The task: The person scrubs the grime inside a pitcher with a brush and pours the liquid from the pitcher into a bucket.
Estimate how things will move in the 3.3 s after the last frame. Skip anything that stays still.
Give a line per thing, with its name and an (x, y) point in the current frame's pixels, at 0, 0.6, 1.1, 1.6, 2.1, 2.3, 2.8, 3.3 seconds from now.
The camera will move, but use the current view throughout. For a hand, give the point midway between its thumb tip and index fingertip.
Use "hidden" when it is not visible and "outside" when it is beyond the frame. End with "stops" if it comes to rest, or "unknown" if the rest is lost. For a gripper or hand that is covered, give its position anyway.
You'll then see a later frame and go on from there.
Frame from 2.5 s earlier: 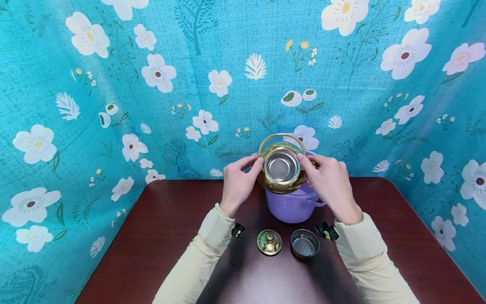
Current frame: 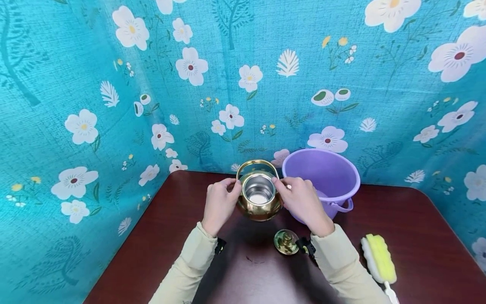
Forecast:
gold metal pitcher: (259, 196) (251, 202) (249, 208) (250, 214) (250, 218) (250, 218) (249, 221) (249, 223)
left hand: (244, 181) (235, 185) (237, 193) (242, 206) (244, 213) (244, 214) (243, 216) (242, 218)
right hand: (278, 187) (269, 190) (268, 196) (267, 204) (266, 208) (266, 209) (263, 214) (261, 217)

